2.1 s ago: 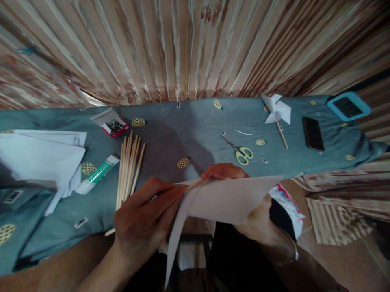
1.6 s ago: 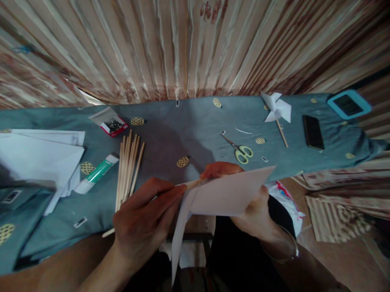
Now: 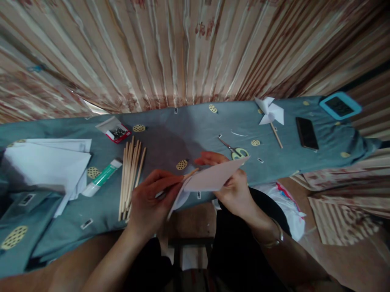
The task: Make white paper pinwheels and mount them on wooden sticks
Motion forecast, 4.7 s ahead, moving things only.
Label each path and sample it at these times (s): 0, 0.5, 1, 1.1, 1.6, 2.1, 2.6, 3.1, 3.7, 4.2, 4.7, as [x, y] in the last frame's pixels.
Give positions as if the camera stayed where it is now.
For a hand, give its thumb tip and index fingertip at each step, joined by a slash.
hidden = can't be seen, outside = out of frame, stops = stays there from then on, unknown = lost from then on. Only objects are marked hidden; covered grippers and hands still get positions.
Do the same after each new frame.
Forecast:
white paper pinwheel: [201, 181] [178, 151] [163, 135] [160, 136] [150, 141] [150, 141] [145, 144] [157, 129] [186, 141] [187, 158] [191, 156]
wooden stick: [166, 191] [161, 190] [161, 192] [159, 192] [152, 186] [104, 187] [103, 192] [111, 188] [141, 179] [155, 185] [156, 168]
metal thumbtack: hidden [179, 150] [161, 136] hidden hidden hidden hidden hidden [186, 141] [187, 159] [193, 156]
left hand: [179, 182]/[185, 182] [171, 163]/[167, 165] [171, 161]/[165, 160] [168, 157]/[163, 160] [164, 159]/[160, 155] [109, 161]/[108, 160] [109, 164]/[107, 160] [117, 162]/[116, 158] [146, 157]/[144, 153] [180, 163]/[173, 149] [170, 153]/[165, 142]
right hand: [199, 180]/[199, 158] [218, 151]/[226, 131] [153, 205]/[160, 209] [152, 205]/[161, 210] [161, 201]/[162, 206] [171, 159]/[163, 146] [160, 156]/[150, 135] [163, 140]/[165, 125] [198, 144]/[197, 143] [200, 159]/[197, 154] [197, 156]/[196, 156]

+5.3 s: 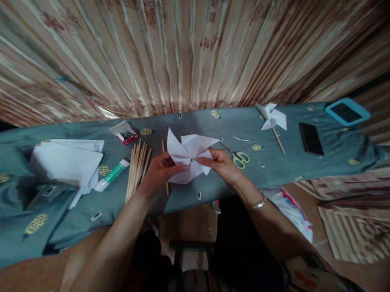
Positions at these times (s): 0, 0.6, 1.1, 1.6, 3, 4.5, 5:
white paper pinwheel: [191, 159] [184, 157] [179, 159] [179, 159] [180, 159] [181, 164] [180, 163]
metal thumbtack: [193, 160] [186, 159] [186, 162] [184, 162] [188, 166] hidden [188, 169]
left hand: [192, 169]/[187, 156] [186, 159]/[181, 153] [187, 162]/[185, 156] [190, 165]/[187, 157] [189, 167]/[185, 160] [189, 172]/[187, 166] [188, 170]/[186, 166]
right hand: [197, 160]/[196, 160] [200, 151]/[201, 144] [190, 164]/[185, 162] [190, 164]/[185, 163] [189, 166]/[190, 166] [190, 172]/[193, 173] [189, 171]/[190, 172]

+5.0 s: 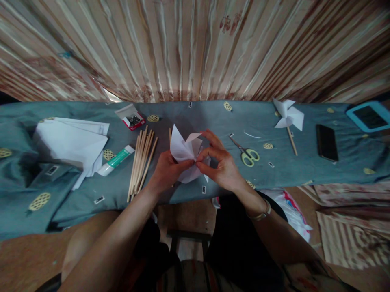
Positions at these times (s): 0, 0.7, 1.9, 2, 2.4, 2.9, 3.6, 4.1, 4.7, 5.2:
right hand: [197, 163]/[198, 164] [215, 149]/[213, 150] [194, 161]/[202, 131] [194, 160]/[204, 131] [196, 162]/[206, 130] [204, 152]/[207, 127] [198, 154]/[191, 156] [196, 159]/[191, 159] [197, 163]/[188, 162] [196, 161]/[191, 161]

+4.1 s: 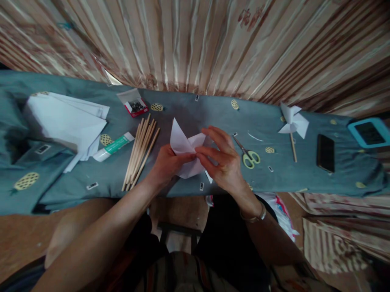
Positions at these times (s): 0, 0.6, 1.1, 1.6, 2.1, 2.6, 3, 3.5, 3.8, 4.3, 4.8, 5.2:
left hand: [201, 157]/[197, 153] [201, 156]/[196, 154] [199, 157]/[196, 154] [199, 157]/[196, 154] [200, 154]/[195, 150] [196, 150]/[191, 145] [195, 148]/[190, 144] [196, 149]/[192, 144] [199, 149]/[194, 143] [195, 146]/[191, 138] [194, 147]/[192, 140] [196, 149]/[192, 143]
right hand: [199, 154]/[194, 153] [199, 158]/[190, 157] [198, 156]/[193, 155] [199, 155]/[195, 154] [197, 154]/[210, 126] [198, 152]/[222, 120] [199, 150]/[202, 133] [197, 152]/[202, 135] [195, 151]/[204, 129] [193, 149]/[208, 126] [194, 148]/[206, 127] [192, 150]/[199, 135]

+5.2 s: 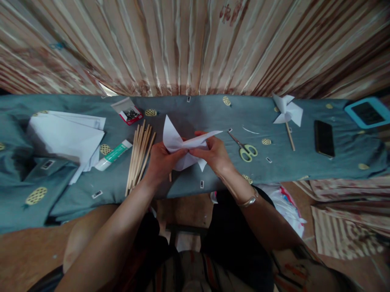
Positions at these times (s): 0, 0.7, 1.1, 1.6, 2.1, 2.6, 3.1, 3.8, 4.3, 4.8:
white paper pinwheel: [188, 147] [174, 140] [166, 136] [168, 137] [170, 138] [175, 141] [179, 142] stops
metal thumbtack: hidden [212, 146] [212, 146] [208, 153] [204, 159] [202, 160] [188, 146] [184, 145] [185, 146] hidden
left hand: [190, 149]/[186, 143] [177, 141]/[172, 136] [169, 136]/[160, 133] [171, 138]/[164, 135] [173, 140]/[165, 133] [177, 143]/[173, 138] [184, 145]/[179, 140] [184, 146]/[180, 142] [182, 147]/[178, 144] [185, 146]/[180, 146]
right hand: [187, 151]/[193, 135] [208, 135]/[209, 128] [214, 147]/[210, 146] [202, 157]/[198, 159] [212, 155]/[206, 154] [206, 159]/[202, 162] [191, 149]/[187, 150] [187, 147]/[185, 148] [186, 147]/[185, 147] [183, 149]/[182, 141]

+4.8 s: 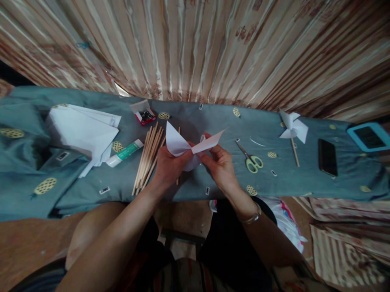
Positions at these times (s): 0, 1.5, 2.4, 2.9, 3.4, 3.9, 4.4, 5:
right hand: [195, 153]/[194, 145] [196, 158]/[204, 135] [199, 153]/[208, 150] [197, 156]/[200, 154] [197, 157]/[200, 158] [198, 155]/[197, 155] [196, 156]/[196, 144] [195, 158]/[198, 145]

